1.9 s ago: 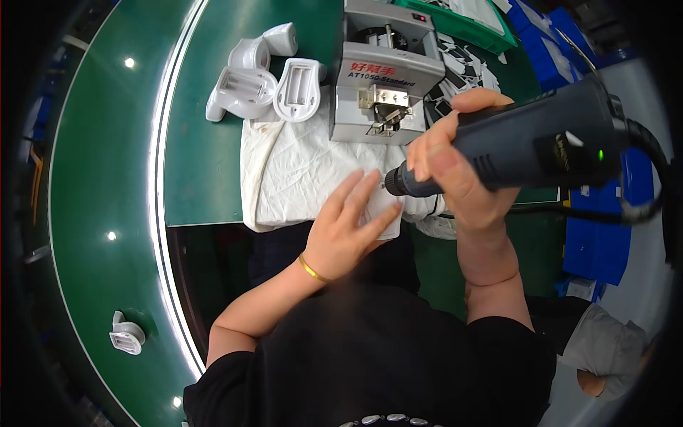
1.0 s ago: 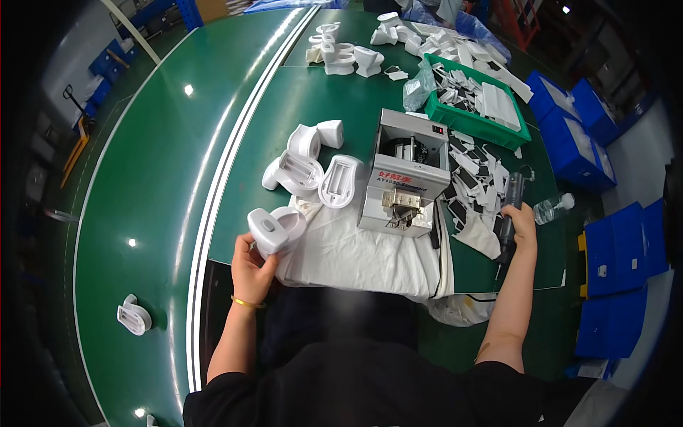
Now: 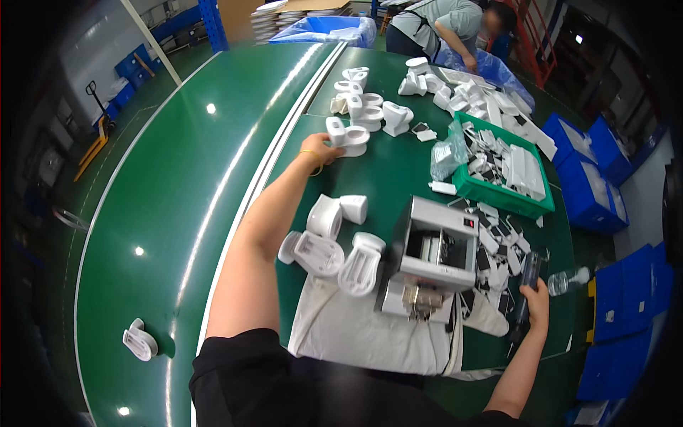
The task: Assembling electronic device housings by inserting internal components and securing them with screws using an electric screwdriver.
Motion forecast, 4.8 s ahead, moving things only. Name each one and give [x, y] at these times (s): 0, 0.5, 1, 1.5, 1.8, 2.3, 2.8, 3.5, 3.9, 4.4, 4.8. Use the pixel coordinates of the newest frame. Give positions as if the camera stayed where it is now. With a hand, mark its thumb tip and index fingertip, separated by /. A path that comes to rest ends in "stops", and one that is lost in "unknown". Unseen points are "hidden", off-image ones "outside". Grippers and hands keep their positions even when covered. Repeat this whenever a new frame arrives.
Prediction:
dark electric screwdriver: [526, 297] [538, 285] [531, 304] [531, 304] [531, 304] [531, 304] [531, 304] [531, 304] [531, 304] [531, 304] [526, 299]
white plastic housing: [140, 341] [140, 341] [188, 317] [419, 389] [408, 376] [395, 369] [392, 377] [398, 381] [394, 387] [389, 370] [392, 370]
white battery cover: hidden hidden hidden hidden hidden [504, 264] [395, 377] [397, 375] [381, 386] [379, 366] [384, 367]
left hand: [341, 153]/[335, 144] [240, 233]/[224, 198] [192, 328]/[181, 306] [395, 396]/[417, 349] [392, 390]/[406, 338] [394, 391]/[393, 327] [395, 397]/[394, 333] [396, 396]/[392, 334] [377, 381]/[378, 338] [376, 381]/[387, 350] [380, 379]/[395, 355]
right hand: [523, 288]/[525, 278] [534, 272]/[547, 266] [402, 363]/[420, 340] [425, 367]/[417, 343] [490, 274]/[498, 263] [500, 270]/[504, 258] [404, 371]/[403, 357] [405, 371]/[421, 331] [386, 379]/[406, 337] [515, 298]/[528, 291] [518, 292]/[522, 290]

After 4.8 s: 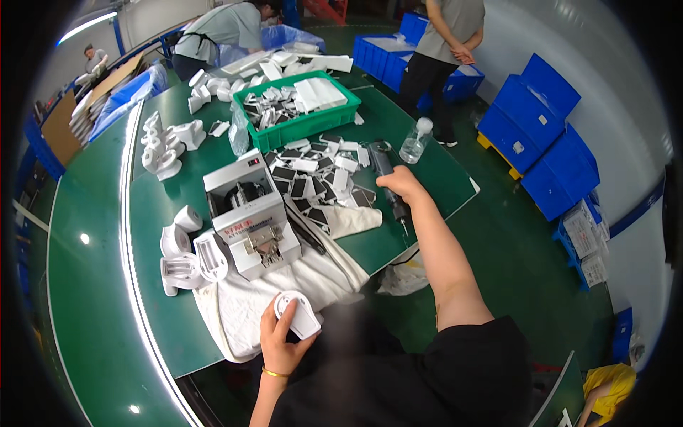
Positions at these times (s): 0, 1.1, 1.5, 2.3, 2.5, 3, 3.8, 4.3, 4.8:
dark electric screwdriver: [388, 181] [229, 189] [225, 191] [215, 197] [225, 208] [259, 271] [260, 271] [274, 265] [258, 262]
right hand: [379, 183]/[384, 180] [236, 215]/[231, 156] [236, 225]/[221, 181] [233, 216]/[219, 180] [236, 219]/[229, 189] [267, 277]/[267, 239] [271, 279]/[264, 241] [265, 284]/[260, 256] [261, 280]/[254, 250]

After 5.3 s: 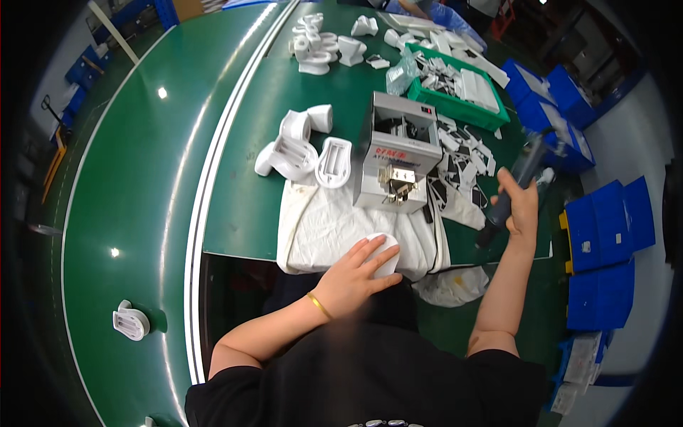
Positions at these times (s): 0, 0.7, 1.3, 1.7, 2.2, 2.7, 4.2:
dark electric screwdriver: [515, 187] [489, 193] [498, 198] stops
white plastic housing: [382, 255] [186, 202] [172, 182] [271, 94] [331, 55] [326, 49] hidden
white plastic housing: [130, 321] [130, 321] [130, 321] [130, 321] [130, 321] [130, 321] [392, 233]
left hand: [376, 283]/[400, 274] [208, 217]/[189, 214] [191, 188]/[179, 185] [271, 114]/[264, 104] [327, 75]/[318, 66] [174, 197]/[161, 160] [394, 272]/[370, 193]
right hand: [499, 175]/[509, 169] [488, 182]/[488, 178] [504, 175]/[512, 167] [518, 185]/[522, 175] [519, 189]/[518, 181] [517, 182]/[514, 172] [463, 168]/[473, 157]

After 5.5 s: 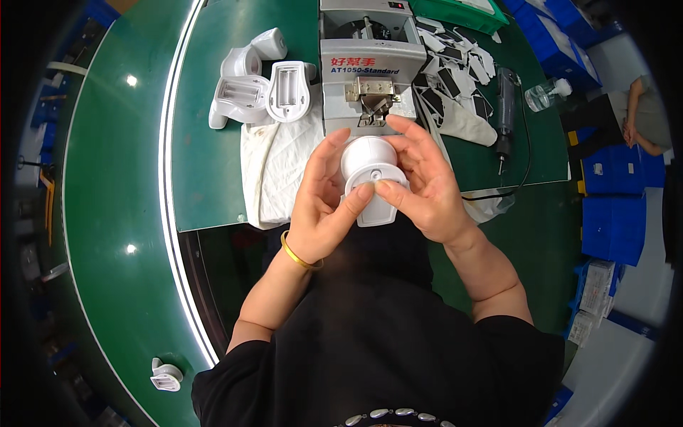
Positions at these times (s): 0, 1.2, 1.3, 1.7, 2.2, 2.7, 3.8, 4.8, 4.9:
dark electric screwdriver: [505, 115] [513, 65] [503, 49] [425, 5] [460, 83] [454, 128] [449, 125] [494, 109] [499, 110]
white plastic housing: [372, 184] [366, 198] [366, 199] [361, 198] [362, 197] [360, 196] [361, 197] [228, 177] [181, 170]
left hand: [368, 191]/[341, 127] [381, 231]/[383, 186] [381, 231]/[384, 185] [380, 230]/[385, 187] [380, 227]/[385, 187] [380, 228]/[383, 187] [382, 227]/[383, 187] [232, 202]/[210, 181] [188, 188]/[165, 178]
right hand: [380, 189]/[391, 119] [496, 71]/[514, 11] [473, 58]/outside [382, 37]/outside [412, 77]/[432, 26] [401, 132]/[424, 69] [374, 144]/[388, 90] [486, 92]/[488, 92] [490, 89]/[497, 84]

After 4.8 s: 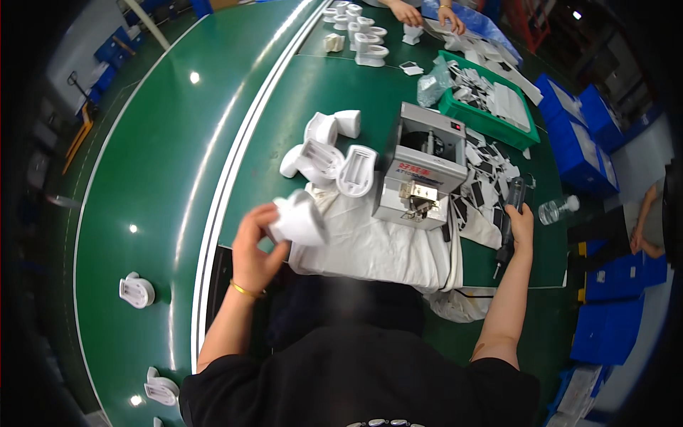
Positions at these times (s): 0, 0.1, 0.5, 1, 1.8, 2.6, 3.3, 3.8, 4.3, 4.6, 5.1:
dark electric screwdriver: [511, 222] [515, 223] [516, 233] [516, 233] [516, 233] [516, 233] [516, 233] [518, 230] [505, 168] [479, 157] [494, 182]
white plastic housing: [297, 219] [250, 194] [238, 120] stops
white plastic housing: [136, 290] [136, 290] [136, 290] [183, 231] [406, 264] [401, 267] [409, 268] [404, 274] [403, 273] [402, 273] [403, 267]
white battery cover: hidden hidden hidden hidden [481, 193] [402, 274] stops
left hand: [283, 238]/[274, 214] [246, 209]/[230, 190] [192, 197]/[166, 185] [181, 250]/[174, 228] [403, 300]/[402, 226] [397, 299]/[407, 232] [404, 279]/[403, 224] [400, 304]/[401, 243] [394, 299]/[417, 266] [394, 300]/[415, 265] [399, 296]/[416, 259]
right hand: [509, 206]/[511, 205] [512, 203]/[519, 199] [528, 206]/[539, 196] [397, 263]/[410, 239] [480, 198]/[488, 188] [415, 267]/[413, 249] [414, 268]/[427, 225] [512, 220]/[520, 218] [480, 160]/[518, 131] [447, 162]/[472, 139] [458, 179]/[478, 146]

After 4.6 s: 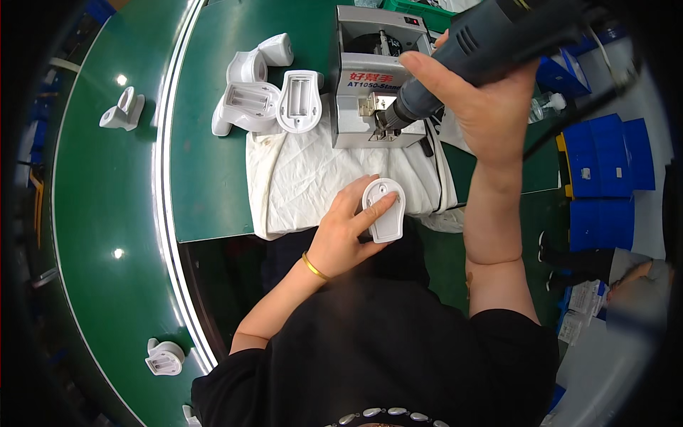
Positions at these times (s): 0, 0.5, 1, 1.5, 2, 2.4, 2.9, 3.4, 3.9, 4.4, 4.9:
dark electric screwdriver: [470, 53] [490, 80] [491, 92] [480, 79] [473, 65] [505, 65] [492, 107] [494, 109] [503, 114] stops
white plastic housing: [383, 210] [383, 203] [383, 192] [382, 184] [382, 175] [375, 164] [114, 171] [118, 189] stops
white plastic housing: [164, 357] [164, 357] [164, 357] [164, 357] [164, 357] [164, 357] [164, 357] [164, 357] [135, 293] [130, 252] [343, 190]
white battery cover: [386, 218] [386, 211] [386, 202] [385, 194] [385, 186] hidden hidden hidden hidden hidden hidden
white battery cover: hidden hidden hidden hidden hidden hidden hidden hidden hidden [464, 55] [375, 186]
left hand: [382, 238]/[397, 197] [386, 232]/[397, 189] [387, 224]/[395, 181] unknown
right hand: [415, 65]/[447, 31] [436, 86]/[455, 39] [426, 115]/[445, 82] [416, 110]/[438, 64] [402, 101]/[417, 68] [486, 57]/[496, 51] [480, 100]/[483, 100] [478, 90]/[497, 83] [408, 71]/[416, 61] [459, 62]/[461, 45] [388, 174]/[386, 140]

